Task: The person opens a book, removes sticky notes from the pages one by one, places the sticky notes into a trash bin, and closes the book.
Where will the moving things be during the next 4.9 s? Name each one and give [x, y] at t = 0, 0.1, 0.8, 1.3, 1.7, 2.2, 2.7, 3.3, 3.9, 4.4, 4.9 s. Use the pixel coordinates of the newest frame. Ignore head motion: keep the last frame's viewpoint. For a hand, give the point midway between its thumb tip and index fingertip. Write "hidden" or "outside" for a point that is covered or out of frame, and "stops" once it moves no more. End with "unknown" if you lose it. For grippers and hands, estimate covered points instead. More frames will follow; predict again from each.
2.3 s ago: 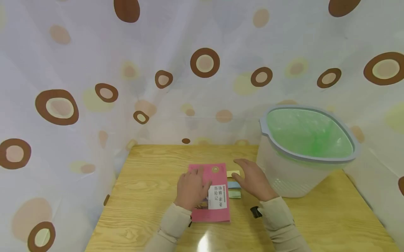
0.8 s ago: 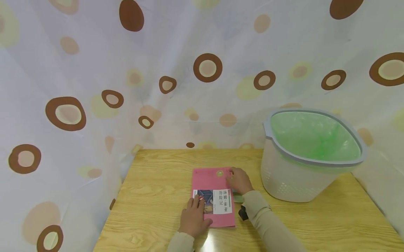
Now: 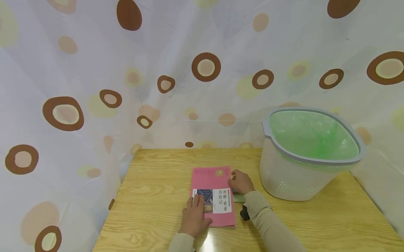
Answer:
pink paperback book: [213, 196] [213, 195] [215, 195] [213, 195] [205, 192] [200, 193] [197, 194] stops
left hand: [212, 204] [213, 204] [211, 199] [193, 183] [213, 193] [201, 198] stops
right hand: [235, 174] [235, 175] [230, 175] [218, 171] [204, 178] [213, 190] [214, 193] [213, 193] [212, 192] [220, 172] [235, 167]

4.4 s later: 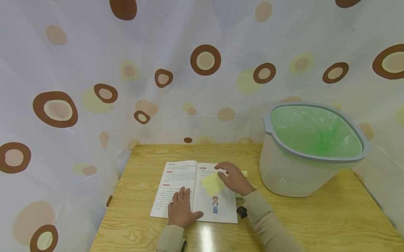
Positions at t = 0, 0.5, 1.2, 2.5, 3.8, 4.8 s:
narrow yellow sticky tab: [244, 173] [244, 173] [234, 173] [235, 173] [229, 154] [327, 134]
right hand: [220, 169] [235, 164] [239, 169] [239, 171] [235, 154] [337, 131]

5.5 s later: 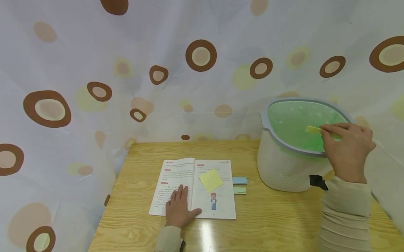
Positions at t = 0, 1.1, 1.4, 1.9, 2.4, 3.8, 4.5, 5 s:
narrow yellow sticky tab: [315, 130] [312, 128] [306, 137] [296, 146] stops
right hand: [323, 128] [320, 127] [319, 125] [302, 122] [260, 140] [219, 177] stops

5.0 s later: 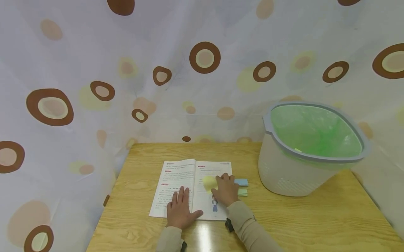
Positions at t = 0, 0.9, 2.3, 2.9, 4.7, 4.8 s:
square yellow sticky note: [211, 183] [213, 186] [222, 159] [281, 123] hidden hidden
right hand: [218, 180] [222, 182] [235, 161] [293, 130] [321, 130] [322, 129]

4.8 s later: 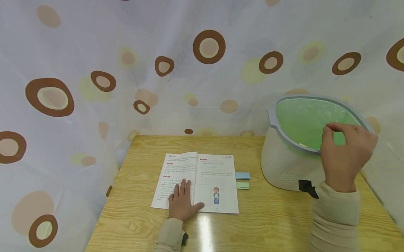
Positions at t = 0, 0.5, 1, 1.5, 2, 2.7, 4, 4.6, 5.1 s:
left hand: [201, 189] [201, 189] [201, 190] [201, 189] [201, 189] [201, 189] [201, 189] [201, 188] [193, 180]
right hand: [330, 125] [312, 136] [258, 155] [242, 172] [241, 174] [238, 176] [237, 172] [221, 169] [212, 174]

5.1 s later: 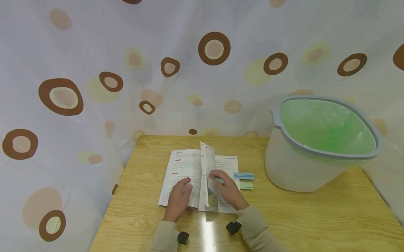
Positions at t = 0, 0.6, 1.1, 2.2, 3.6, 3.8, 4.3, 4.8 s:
left hand: [197, 180] [211, 193] [201, 190] [206, 192] stops
right hand: [216, 174] [212, 179] [215, 190] [215, 193] stops

